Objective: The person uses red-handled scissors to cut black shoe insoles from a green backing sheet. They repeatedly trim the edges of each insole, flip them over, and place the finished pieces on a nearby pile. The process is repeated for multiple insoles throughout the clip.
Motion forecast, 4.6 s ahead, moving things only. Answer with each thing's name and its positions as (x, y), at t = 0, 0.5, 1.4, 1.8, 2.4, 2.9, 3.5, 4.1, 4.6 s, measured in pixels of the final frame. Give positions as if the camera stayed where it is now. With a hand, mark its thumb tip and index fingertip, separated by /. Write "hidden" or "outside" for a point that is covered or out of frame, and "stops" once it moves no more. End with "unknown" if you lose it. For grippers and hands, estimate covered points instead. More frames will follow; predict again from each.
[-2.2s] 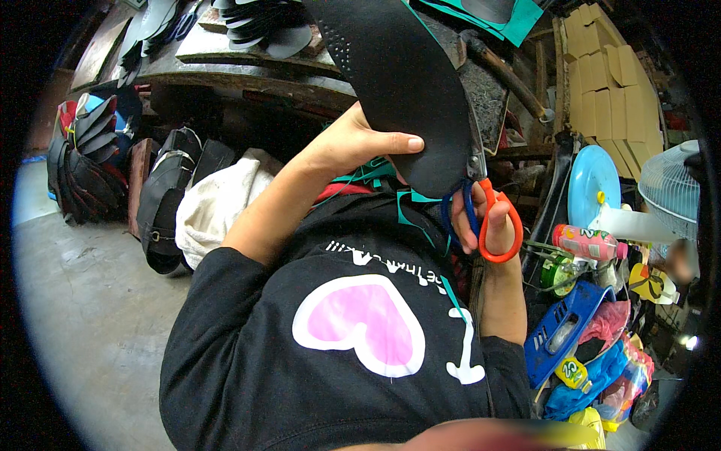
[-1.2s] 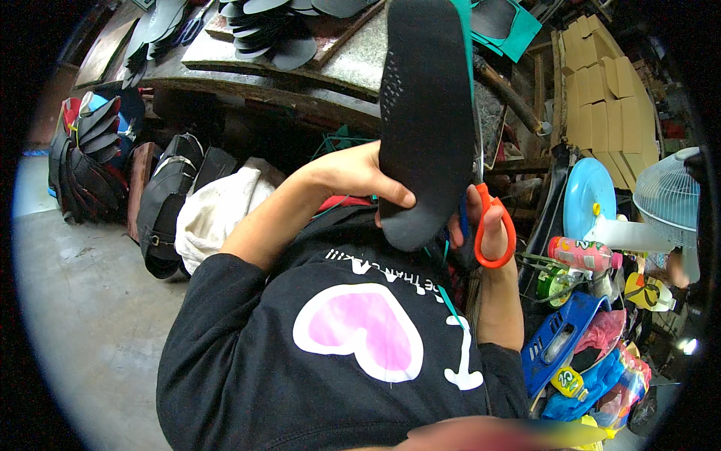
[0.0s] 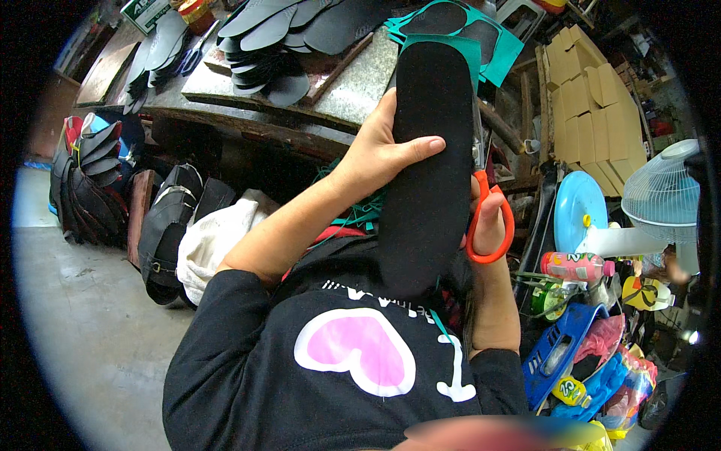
scissors with red and blue handles: (480, 178) (486, 163) (488, 174) (487, 192) (486, 213) (475, 200) (460, 200) stops
black insole with thin green edge: (428, 169) (431, 165) (407, 166) (372, 176) (362, 179) (324, 105) (331, 124) (358, 88) outside
left hand: (444, 137)/(429, 95) (447, 89)/(446, 97) (444, 108)/(436, 108) (431, 135)/(425, 127) (414, 161)/(410, 148) (384, 147)/(392, 115) (407, 150)/(411, 153) (389, 167)/(386, 141) (274, 7)/outside
right hand: (504, 198)/(445, 167) (520, 182)/(435, 152) (531, 204)/(448, 195) (524, 216)/(458, 220) (522, 233)/(470, 243) (499, 223)/(452, 227) (494, 221)/(431, 222) (454, 203)/(448, 224) (457, 201)/(449, 221)

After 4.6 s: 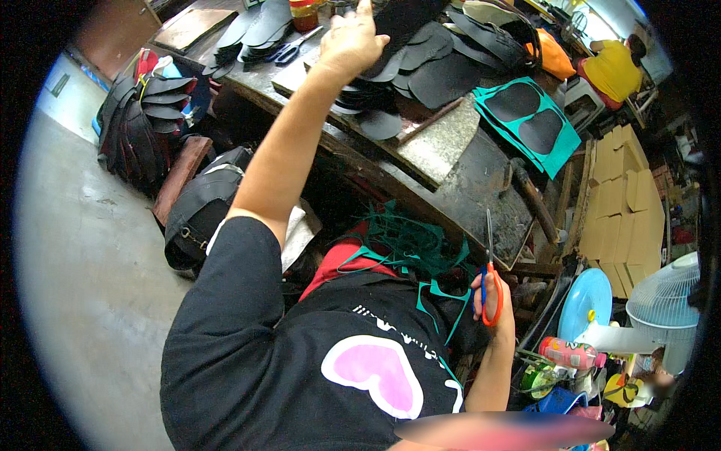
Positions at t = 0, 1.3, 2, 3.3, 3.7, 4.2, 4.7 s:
scissors with red and blue handles: (490, 267) (540, 280) (482, 282) (491, 284) (499, 273) (520, 212) (519, 156)
black insole with thin green edge: (406, 19) (456, 87) (456, 87) (456, 87) (456, 87) (456, 87) hidden
black insole on green backing: (514, 103) (469, 203) (471, 152) (464, 221) (467, 233) (478, 217) (470, 184)
black insole on green backing: (541, 132) (513, 226) (528, 168) (522, 222) (522, 222) (543, 185) (519, 213)
left hand: (388, 40)/(376, 13) (427, 220)/(417, 215) (469, 182)/(465, 164) (464, 216)/(466, 200) (468, 235)/(470, 223) (475, 221)/(479, 209) (471, 190)/(475, 177)
right hand: (489, 271)/(475, 286) (515, 283)/(520, 280) (498, 305)/(462, 291) (509, 302)/(458, 292) (519, 285)/(468, 283) (535, 222)/(486, 218) (533, 163)/(499, 174)

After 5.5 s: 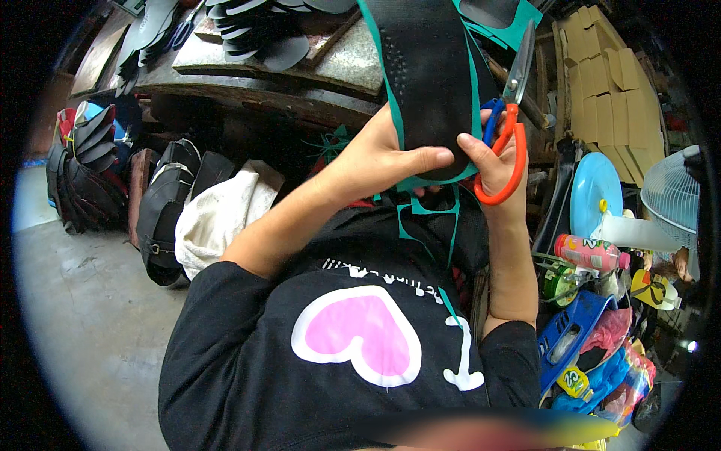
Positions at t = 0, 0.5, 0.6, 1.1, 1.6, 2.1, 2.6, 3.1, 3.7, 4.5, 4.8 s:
scissors with red and blue handles: (509, 109) (474, 185) (471, 186) (476, 185) (478, 184) (485, 181) (483, 179) (494, 171) (500, 159) (518, 128) (517, 134)
black insole on green backing: (428, 73) (389, 45) (403, 49) (410, 57) (409, 61) (433, 82) (428, 103) (442, 125) (434, 125) (436, 118) (425, 121)
left hand: (444, 139)/(442, 96) (422, 90)/(413, 68) (431, 95)/(419, 70) (442, 105)/(435, 84) (443, 117)/(438, 97) (454, 157)/(452, 133) (432, 110)/(419, 77) (449, 145)/(443, 115) (432, 156)/(437, 125) (453, 70)/(443, 76) (449, 80)/(440, 86)
right hand: (460, 138)/(475, 120) (495, 220)/(446, 192) (500, 224)/(443, 192) (518, 229)/(437, 208) (514, 220)/(447, 206) (516, 210)/(441, 189) (510, 199)/(442, 190) (523, 194)/(452, 164) (536, 188)/(461, 181) (559, 162)/(471, 142) (559, 171)/(471, 155)

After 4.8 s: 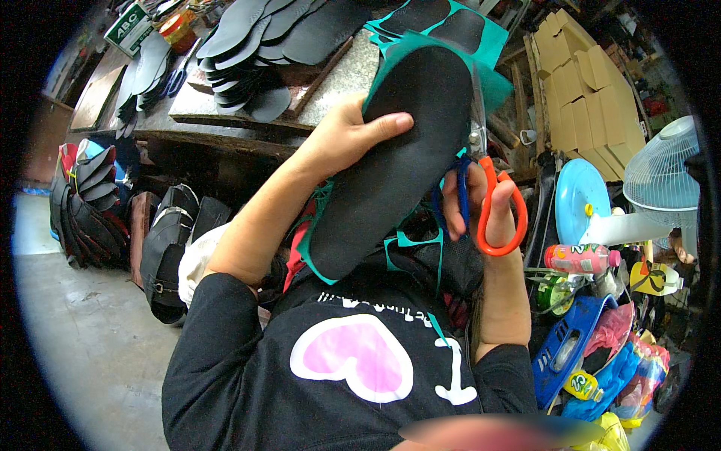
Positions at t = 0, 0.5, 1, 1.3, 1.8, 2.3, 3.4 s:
scissors with red and blue handles: (481, 159) (478, 173) (486, 194) (484, 202) (452, 206) (452, 194) (460, 216)
black insole on green backing: (397, 160) (373, 187) (355, 193) (353, 188) (321, 114) (320, 137) (343, 110)
left hand: (413, 120)/(408, 125) (392, 163)/(387, 151) (374, 177)/(361, 164) (355, 159)/(369, 150) (357, 138)/(364, 121) (388, 156)/(391, 145) (377, 159)/(374, 125)
right hand: (522, 187)/(443, 185) (522, 201)/(449, 202) (524, 211)/(470, 225) (521, 220)/(478, 236) (470, 232)/(439, 230) (499, 221)/(416, 220) (494, 238)/(436, 246)

